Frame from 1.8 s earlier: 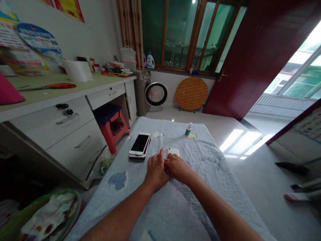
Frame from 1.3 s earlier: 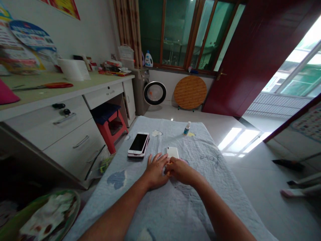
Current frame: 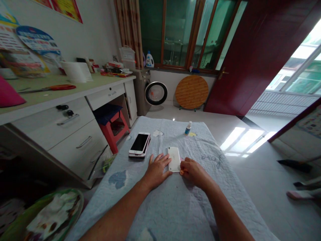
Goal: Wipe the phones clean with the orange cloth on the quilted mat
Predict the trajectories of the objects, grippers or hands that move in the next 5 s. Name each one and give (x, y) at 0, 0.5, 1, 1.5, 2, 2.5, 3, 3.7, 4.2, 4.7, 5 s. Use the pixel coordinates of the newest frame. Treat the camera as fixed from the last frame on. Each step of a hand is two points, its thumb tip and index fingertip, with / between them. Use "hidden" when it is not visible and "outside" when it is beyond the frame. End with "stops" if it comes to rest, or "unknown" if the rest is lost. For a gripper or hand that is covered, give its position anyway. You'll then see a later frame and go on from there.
orange cloth: (182, 171) (174, 162) (171, 148) (171, 164) (173, 157) (168, 148) (179, 150) (182, 173) (176, 174) (169, 171) (175, 153)
left hand: (171, 172)/(172, 159) (171, 172)/(171, 158) (170, 172)/(172, 161) (172, 172)/(171, 168) (171, 172)/(172, 169) (172, 173)/(174, 166) (172, 173)/(174, 166) (171, 173)/(174, 166) (164, 167)/(173, 158) (165, 171)/(169, 152) (171, 174)/(172, 154)
right hand: (184, 171)/(183, 173) (176, 163)/(172, 165) (172, 148)/(170, 150) (173, 163)/(170, 166) (175, 156)/(172, 160) (168, 146)/(169, 147) (180, 148)/(180, 150) (183, 171)/(183, 176) (176, 172)/(176, 174) (170, 170)/(170, 173) (177, 153)/(175, 156)

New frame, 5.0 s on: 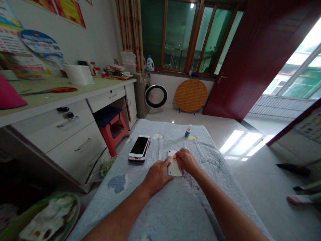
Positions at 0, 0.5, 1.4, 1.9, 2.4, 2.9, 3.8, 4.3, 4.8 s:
orange cloth: (175, 157) (172, 156) (166, 155) (174, 149) (180, 160) (179, 173) (181, 167) (189, 171) (191, 172)
left hand: (171, 178)/(172, 157) (172, 175)/(170, 152) (171, 175)/(170, 162) (173, 176)/(174, 166) (172, 176)/(175, 166) (172, 176)/(174, 166) (171, 176)/(173, 166) (173, 177)/(174, 167) (178, 181)/(176, 168)
right hand: (177, 157)/(175, 159) (169, 154)/(168, 154) (166, 153)/(166, 155) (175, 148)/(174, 150) (180, 158)/(181, 161) (179, 172)/(179, 174) (181, 166)/(179, 168) (189, 169)/(187, 165) (188, 165)/(187, 170)

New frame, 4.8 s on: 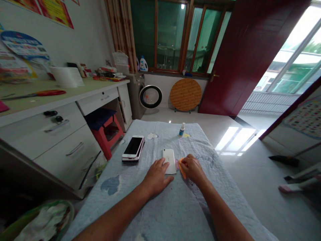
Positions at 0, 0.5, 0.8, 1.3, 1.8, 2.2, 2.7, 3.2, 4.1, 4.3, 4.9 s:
white smartphone: (169, 161) (170, 161) (169, 161) (169, 160) (167, 151) (175, 150) (185, 151) (199, 150) stops
left hand: (172, 178)/(170, 166) (176, 174)/(171, 159) (175, 172)/(169, 156) (174, 171)/(168, 155) (172, 155)/(164, 150) (177, 156)/(175, 150) (190, 164)/(184, 151) (171, 170)/(172, 158) (171, 171)/(172, 163) stops
right hand: (182, 162)/(182, 167) (186, 157)/(183, 161) (185, 157)/(184, 159) (186, 162)/(181, 163) (187, 155)/(186, 155) (186, 156)/(183, 151) (186, 156)/(184, 148) (196, 152)/(203, 146) (194, 152)/(200, 149) stops

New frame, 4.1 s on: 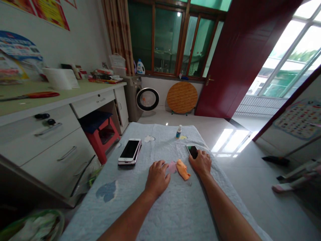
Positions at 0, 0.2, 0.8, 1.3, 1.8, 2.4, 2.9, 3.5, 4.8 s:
orange cloth: (183, 170) (183, 170) (183, 170) (183, 170) (183, 170) (183, 170) (183, 170) (180, 167) (168, 158)
white smartphone: (130, 149) (130, 149) (130, 149) (130, 149) (130, 149) (132, 149) (133, 148) (161, 160) (165, 169)
left hand: (168, 174)/(170, 166) (168, 174)/(170, 166) (168, 175)/(169, 166) (169, 175)/(170, 167) (169, 174)/(170, 163) (137, 153)/(128, 148) (136, 152)/(130, 143) (160, 167)/(156, 150) (167, 185)/(164, 161)
right hand: (191, 155)/(197, 152) (191, 154)/(197, 151) (190, 154)/(197, 151) (190, 154)/(198, 150) (191, 153)/(199, 149) (193, 152)/(194, 147) (183, 162)/(181, 157) (181, 170)/(177, 167) (168, 163)/(166, 161)

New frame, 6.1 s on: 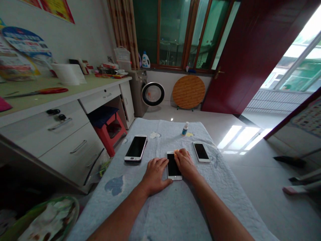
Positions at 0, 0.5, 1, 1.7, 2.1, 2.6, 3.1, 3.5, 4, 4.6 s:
orange cloth: (177, 153) (180, 153) (173, 153) (169, 163) (172, 176) (176, 163) (168, 154) (168, 154) (169, 174) (168, 154)
left hand: (172, 182)/(170, 161) (171, 181)/(170, 160) (171, 181)/(171, 161) (171, 181)/(169, 159) (173, 180)/(171, 162) (172, 181)/(172, 164) (171, 180)/(173, 170) (171, 178)/(171, 164) stops
right hand: (176, 156)/(173, 154) (180, 154)/(177, 155) (174, 156)/(170, 154) (171, 165)/(167, 167) (174, 178)/(173, 183) (179, 165)/(176, 169) (170, 155)/(168, 158) (170, 154)/(168, 157) (171, 176)/(171, 181) (170, 155)/(169, 158)

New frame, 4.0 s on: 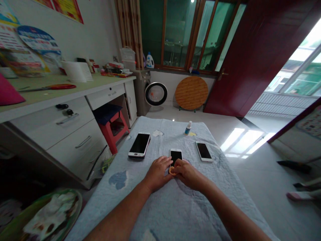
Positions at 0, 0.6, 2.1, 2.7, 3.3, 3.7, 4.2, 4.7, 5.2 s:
orange cloth: (172, 171) (171, 152) (178, 173) (178, 157) (171, 158) (172, 171) (184, 172) (176, 163) (172, 148)
right hand: (174, 174)/(174, 178) (173, 153)/(172, 156) (179, 174)/(178, 180) (180, 159)/(178, 163) (173, 159)/(171, 162) (172, 173)/(173, 178) (185, 173)/(183, 177) (178, 164)/(177, 168) (174, 148)/(171, 150)

